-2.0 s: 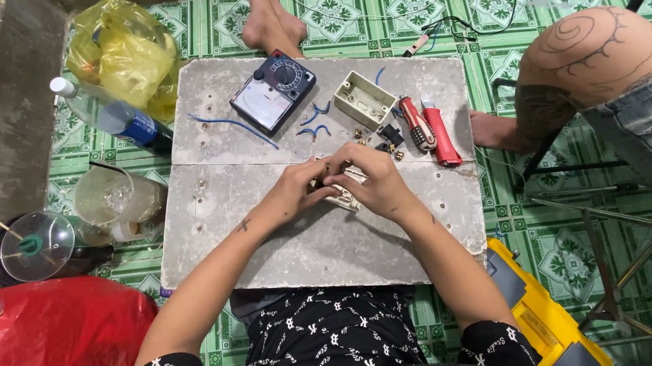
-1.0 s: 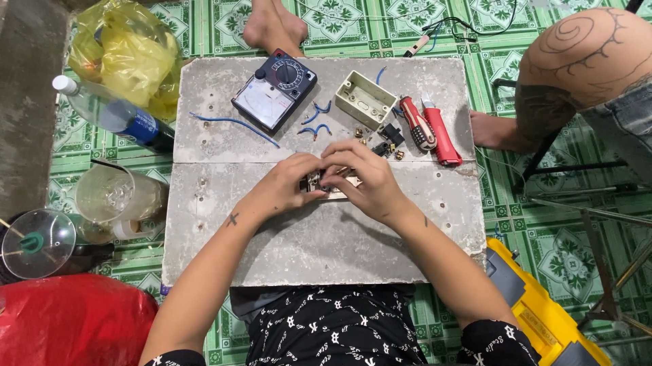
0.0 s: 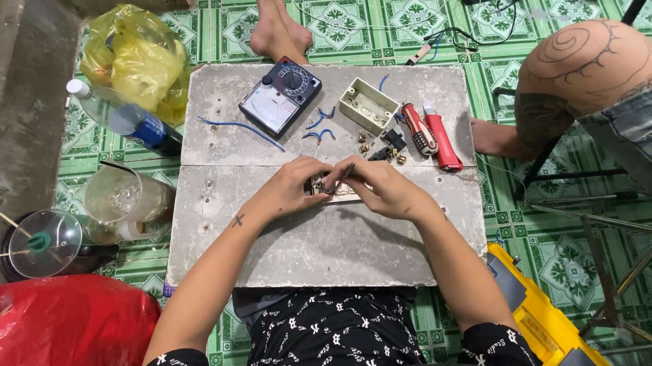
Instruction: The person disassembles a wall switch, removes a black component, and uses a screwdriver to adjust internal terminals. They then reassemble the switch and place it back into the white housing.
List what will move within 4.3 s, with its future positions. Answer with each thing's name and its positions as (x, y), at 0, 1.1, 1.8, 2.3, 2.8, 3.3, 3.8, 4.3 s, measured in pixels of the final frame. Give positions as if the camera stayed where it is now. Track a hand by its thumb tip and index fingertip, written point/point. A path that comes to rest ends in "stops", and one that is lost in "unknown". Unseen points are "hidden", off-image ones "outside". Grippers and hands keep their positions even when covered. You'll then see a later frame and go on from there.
black switch component: (322, 184) (327, 183) (321, 181) (325, 183) (324, 180) (325, 179) (326, 168) (334, 167)
thin metal screwdriver: (343, 175) (346, 174) (343, 178) (342, 178) (348, 173) (353, 164) (349, 154) (345, 145)
left hand: (326, 200)/(332, 172) (326, 198)/(333, 169) (326, 197)/(333, 169) (326, 197)/(333, 168) (327, 197)/(334, 169) (327, 196)/(334, 169) (323, 167)/(334, 167) (331, 158)/(329, 172)
right hand: (347, 177)/(331, 177) (344, 182)/(340, 184) (345, 184)/(335, 188) (339, 188)/(327, 180) (346, 183)/(342, 184) (350, 176)/(347, 177) (345, 177)/(334, 169) (344, 168)/(341, 162)

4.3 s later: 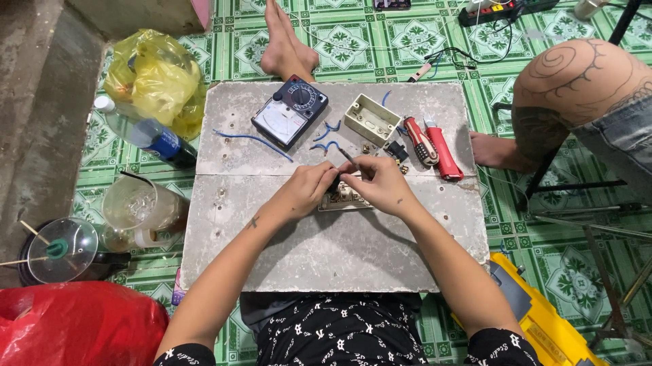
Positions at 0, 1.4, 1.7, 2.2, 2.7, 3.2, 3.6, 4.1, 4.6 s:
black switch component: (336, 177) (339, 167) (339, 168) (323, 163) (315, 161) (314, 162) (314, 157) (313, 151) (313, 151)
thin metal screwdriver: (346, 157) (351, 175) (351, 176) (359, 170) (354, 184) (350, 196) (356, 169) (359, 174) (359, 176)
left hand: (333, 169)/(331, 183) (336, 149)/(339, 183) (338, 149)/(339, 185) (322, 142)/(330, 170) (321, 150)/(317, 161) (324, 157)/(321, 158) (328, 174)/(328, 164) (334, 200)/(333, 193) (332, 194)/(331, 188)
right hand: (345, 179)/(342, 173) (345, 165)/(346, 163) (346, 167)/(349, 166) (359, 167)/(360, 161) (349, 201)/(337, 182) (341, 203)/(339, 194) (363, 177)/(359, 162) (366, 178)/(360, 173) (368, 180)/(362, 175)

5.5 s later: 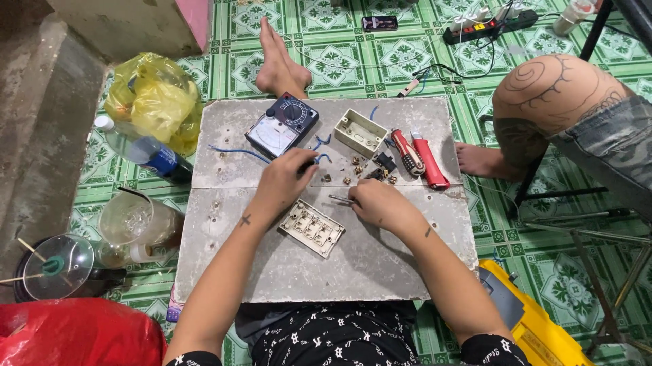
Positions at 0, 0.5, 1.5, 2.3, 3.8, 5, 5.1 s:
black switch component: (307, 166) (307, 165) (325, 174) (329, 177) (318, 163) (330, 180) (330, 180)
left hand: (315, 168)/(317, 156) (305, 173)/(308, 161) (327, 182)/(325, 164) (325, 176)/(330, 161) (318, 169)/(311, 154) (326, 183)/(330, 162) (326, 183)/(329, 161)
right hand: (357, 203)/(355, 200) (350, 201)/(355, 197) (353, 170)/(344, 161) (347, 182)/(352, 175) (334, 182)/(327, 178) (337, 174)/(335, 171) (337, 174)/(334, 171)

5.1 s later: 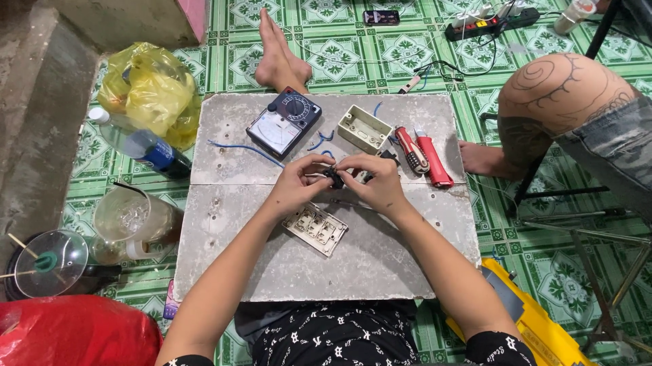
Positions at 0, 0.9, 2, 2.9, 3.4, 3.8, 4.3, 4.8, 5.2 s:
black switch component: (333, 177) (337, 179) (316, 155) (332, 174) (335, 179) (333, 176) (324, 170) (322, 167) (330, 178)
thin metal screwdriver: (357, 204) (357, 204) (357, 204) (357, 204) (357, 204) (357, 204) (349, 205) (386, 166) (401, 158)
left hand: (329, 180)/(332, 158) (332, 180)/(331, 141) (316, 158)/(317, 138) (336, 181)/(334, 162) (340, 191)/(336, 177) (337, 185)/(332, 173) (329, 175)/(326, 164) (326, 168)/(323, 158) (333, 179)/(332, 169)
right hand: (341, 171)/(338, 168) (334, 194)/(331, 164) (367, 155)/(369, 152) (353, 166)/(346, 166) (344, 176)/(341, 175) (347, 174)/(343, 170) (362, 205)/(368, 204) (386, 161)/(371, 149) (376, 161)/(368, 164)

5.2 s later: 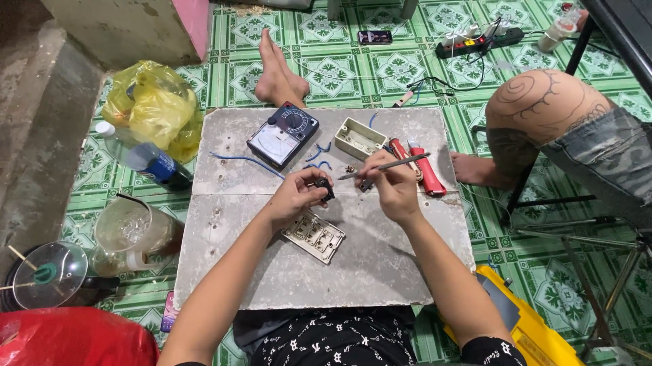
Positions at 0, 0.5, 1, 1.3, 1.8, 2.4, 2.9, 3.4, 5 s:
black switch component: (323, 188) (329, 196) (330, 197) (330, 197) (330, 195) (330, 195) (329, 194) (328, 193) (372, 197)
thin metal screwdriver: (385, 167) (374, 173) (370, 175) (367, 177) (366, 175) (364, 175) (364, 173) (362, 172) (366, 167)
left hand: (326, 189)/(325, 180) (331, 199)/(333, 189) (332, 200)/(334, 191) (332, 199)/(334, 190) (332, 199)/(333, 190) (331, 198)/(332, 189) (331, 197)/(331, 189) (331, 197)/(330, 189) outside
right hand: (366, 171)/(359, 174) (353, 180)/(350, 184) (348, 181)/(346, 184) (344, 180)/(350, 180) (354, 176)/(347, 178) (351, 176)/(353, 176) (353, 172)/(354, 171) (346, 175)/(352, 172) (372, 175)/(372, 166)

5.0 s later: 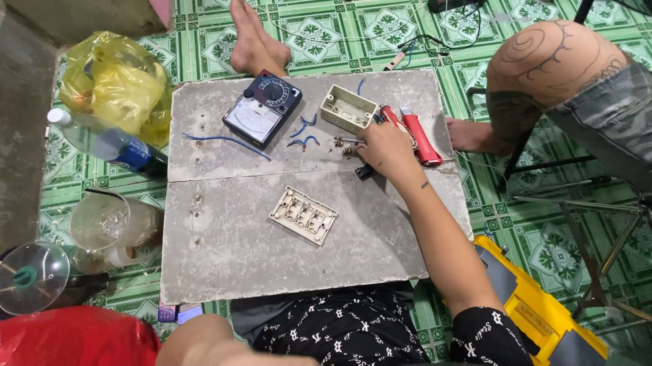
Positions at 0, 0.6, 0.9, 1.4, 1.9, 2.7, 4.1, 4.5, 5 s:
black switch component: (364, 172) (313, 150) (311, 153) (318, 151) (322, 150) (317, 147) (321, 148) stops
thin metal screwdriver: (357, 141) (349, 181) (356, 147) (353, 162) (344, 167) (370, 127) (344, 156) (340, 157) (342, 151)
left hand: outside (311, 149)/(316, 131) (307, 154)/(313, 132) (315, 151)/(319, 134) stops
right hand: (363, 149)/(362, 139) (355, 183)/(353, 178) (358, 160)/(355, 147) (340, 160)/(336, 153) (333, 162)/(333, 159) (364, 141)/(351, 132) (339, 152)/(333, 152) (336, 156)/(333, 155) (337, 151)/(333, 149)

